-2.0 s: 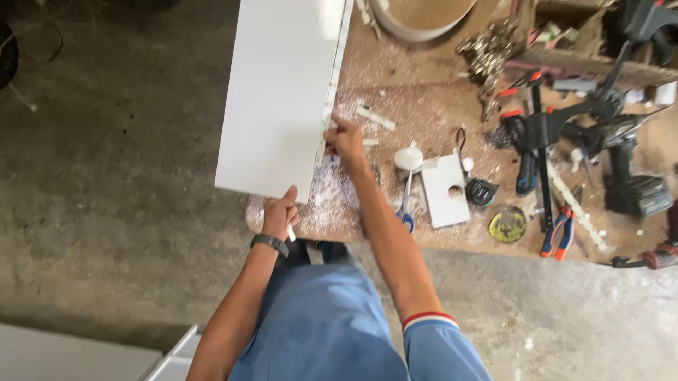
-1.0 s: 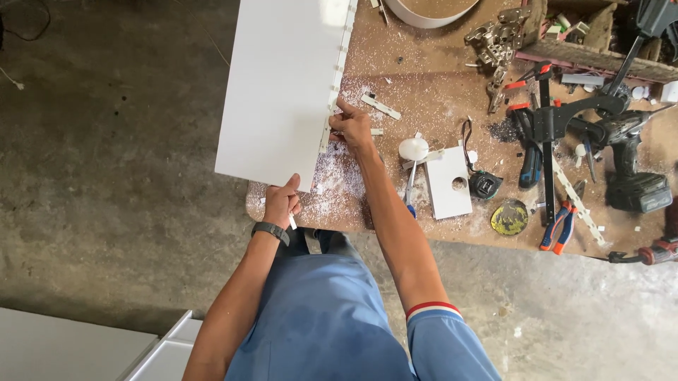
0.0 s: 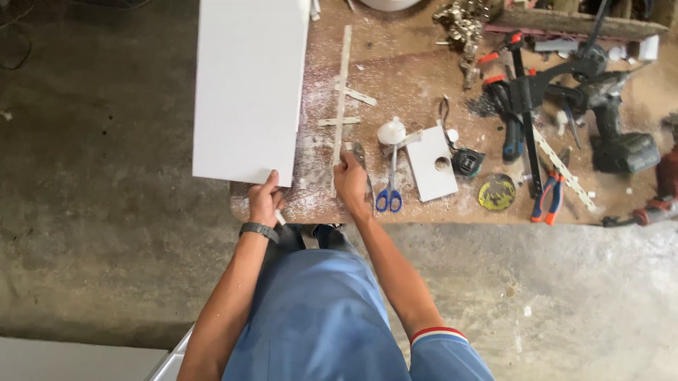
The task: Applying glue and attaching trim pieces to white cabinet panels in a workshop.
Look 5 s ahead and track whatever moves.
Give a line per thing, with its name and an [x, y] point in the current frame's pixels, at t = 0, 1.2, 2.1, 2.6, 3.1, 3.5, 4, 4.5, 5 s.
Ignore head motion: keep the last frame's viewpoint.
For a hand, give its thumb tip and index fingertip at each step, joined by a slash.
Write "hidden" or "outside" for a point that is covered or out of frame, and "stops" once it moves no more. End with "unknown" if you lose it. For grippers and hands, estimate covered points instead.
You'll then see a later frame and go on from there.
white cabinet panel: [249, 79] [248, 67] [249, 67] [249, 76] [250, 72] [251, 62] [250, 63] [250, 63] [244, 60]
short white trim piece: [280, 217] [292, 212] [331, 145] [317, 117] [308, 106] [321, 113] [350, 133] [293, 146] [336, 165]
notched white trim strip: [564, 169] [546, 166] [544, 139] stops
left hand: [275, 172]/[276, 183] [256, 174]/[260, 185] [273, 175]/[283, 177] [277, 178]/[283, 177] [277, 173]/[283, 172] [277, 174]/[285, 179] [306, 186]/[321, 182] [278, 189]/[289, 187] [279, 173]/[288, 171]
right hand: [338, 165]/[341, 151] [540, 174]/[558, 168] [569, 141]/[583, 123] [335, 11]/outside outside [396, 49]/[408, 43] [356, 194]/[351, 201] [317, 160]/[314, 150] [312, 177]/[315, 171]

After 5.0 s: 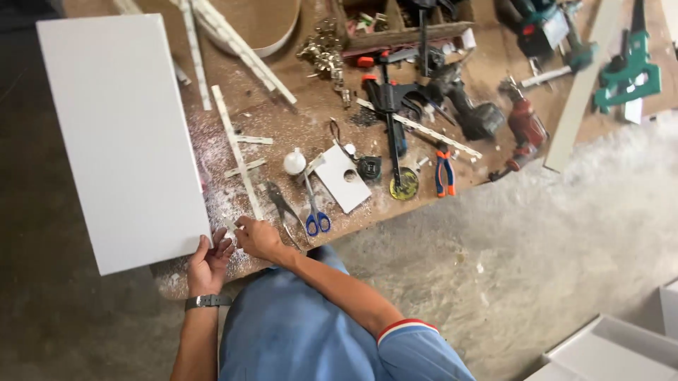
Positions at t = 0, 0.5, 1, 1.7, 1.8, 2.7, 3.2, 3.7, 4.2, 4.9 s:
long notched white trim strip: [236, 151] [236, 151] [236, 151] [240, 167] [238, 156] [180, 113] [181, 109] [211, 127] [218, 136] [198, 114]
short white trim piece: [232, 226] [243, 210] [253, 195] [250, 215] stops
left hand: [202, 238]/[212, 232] [179, 235]/[194, 223] [159, 241]/[173, 234] [170, 239]/[181, 231] [175, 237]/[185, 229] [185, 234]/[192, 227] [184, 233]/[194, 228] [184, 234]/[195, 228] [187, 241]/[201, 234] [193, 245]/[204, 241]
right hand: [238, 230]/[239, 223] [277, 221]/[281, 218] [251, 225]/[271, 218] [251, 228]/[254, 226] [247, 224]/[248, 223] [204, 181]/[206, 183] [205, 176]/[204, 179] [238, 177]/[239, 179] [251, 174]/[230, 182] [208, 171]/[203, 166]

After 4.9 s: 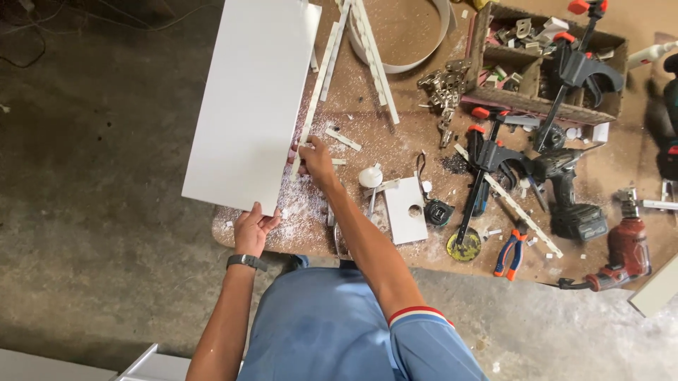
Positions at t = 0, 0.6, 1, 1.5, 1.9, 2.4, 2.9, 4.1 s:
long notched white trim strip: [316, 97] [303, 100] [303, 97] [304, 96] [304, 96] [304, 101] [323, 119] [318, 166]
blue-handled scissors: [372, 203] [372, 203] [372, 203] [372, 203] [372, 203] [372, 203] [372, 203] [368, 227]
left hand: [257, 203]/[266, 204] [257, 203]/[266, 204] [257, 204]/[267, 204] [259, 203]/[266, 204] [259, 203]/[267, 204] [258, 203]/[267, 204] [259, 205]/[270, 208] [286, 239]/[295, 238]
right hand: [299, 148]/[296, 142] [295, 150]/[298, 140] [294, 148]/[296, 140] [296, 147]/[296, 138] [295, 150]/[294, 140] [295, 150]/[297, 141] [312, 174]/[312, 170] [365, 241]/[364, 235]

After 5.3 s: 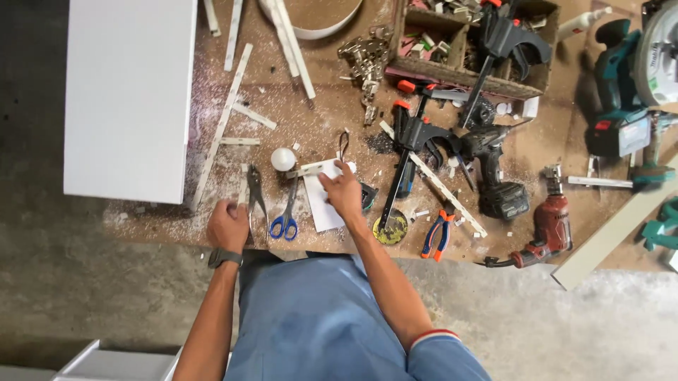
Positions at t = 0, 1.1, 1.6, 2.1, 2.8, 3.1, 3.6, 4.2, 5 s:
notched white trim strip: hidden outside outside outside [182, 224] [162, 234] [213, 201] [200, 203] [197, 202]
blue-handled scissors: [286, 216] [286, 216] [286, 216] [286, 216] [290, 208] [290, 209] [299, 194] stops
left hand: [242, 206]/[236, 206] [251, 18]/outside outside outside [173, 242]/[178, 229] [162, 255]/[165, 250] [202, 222]/[211, 219] [192, 233]/[197, 229] [189, 213]/[190, 200]
right hand: [327, 174]/[336, 163] [365, 182]/[370, 164] unknown

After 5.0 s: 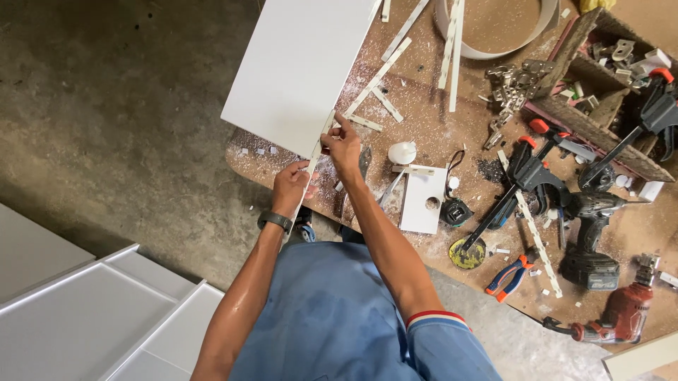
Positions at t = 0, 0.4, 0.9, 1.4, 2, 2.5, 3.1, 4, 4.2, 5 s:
notched white trim strip: [312, 167] [313, 164] [315, 159] [316, 156] [316, 159] [315, 162] [316, 156] [320, 164] [318, 162] [307, 181]
blue-handled scissors: [390, 188] [390, 188] [390, 188] [380, 198] [379, 202] stops
left hand: [306, 175]/[309, 164] [308, 171]/[308, 164] [308, 171]/[308, 163] [310, 168]/[309, 160] [310, 169]/[310, 161] [308, 172]/[310, 165] [309, 168]/[309, 160] [320, 178]/[321, 173] [318, 176]/[317, 173] [299, 142]/[294, 135]
right hand: [322, 139]/[335, 113] [322, 137]/[335, 113] [333, 150]/[342, 129] [371, 212]/[376, 194] [368, 218]/[383, 200] [366, 226]/[375, 211] [372, 229]/[379, 215] [324, 154]/[332, 138] [319, 149]/[329, 134] [316, 146]/[331, 122]

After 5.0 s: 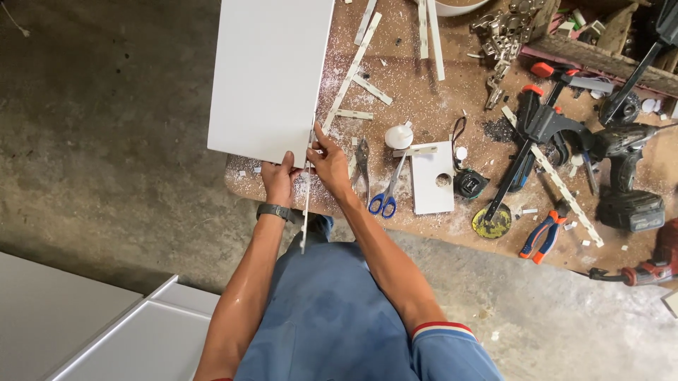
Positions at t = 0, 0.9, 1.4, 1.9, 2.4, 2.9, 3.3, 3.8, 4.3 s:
white cabinet panel: [270, 66] [268, 71] [267, 69] [265, 70] [268, 69] [266, 65] [269, 66] [267, 72] [266, 79]
notched white trim strip: [307, 188] [305, 187] [304, 191] [310, 214] [321, 225] [304, 218] [312, 208] [307, 202] [300, 206]
left hand: [289, 152]/[283, 146] [291, 154]/[286, 149] [292, 152]/[288, 149] [293, 156]/[288, 151] [294, 156]/[292, 153] [292, 153]/[291, 152] [295, 154]/[297, 155] [295, 154]/[296, 153] [294, 153]/[301, 157]
right hand: [306, 152]/[316, 124] [306, 172]/[313, 144] [299, 177]/[314, 149] [304, 169]/[311, 145] [308, 179]/[314, 153] [302, 179]/[315, 147] [307, 167]/[316, 136] [310, 153]/[319, 123] [297, 188]/[313, 156]

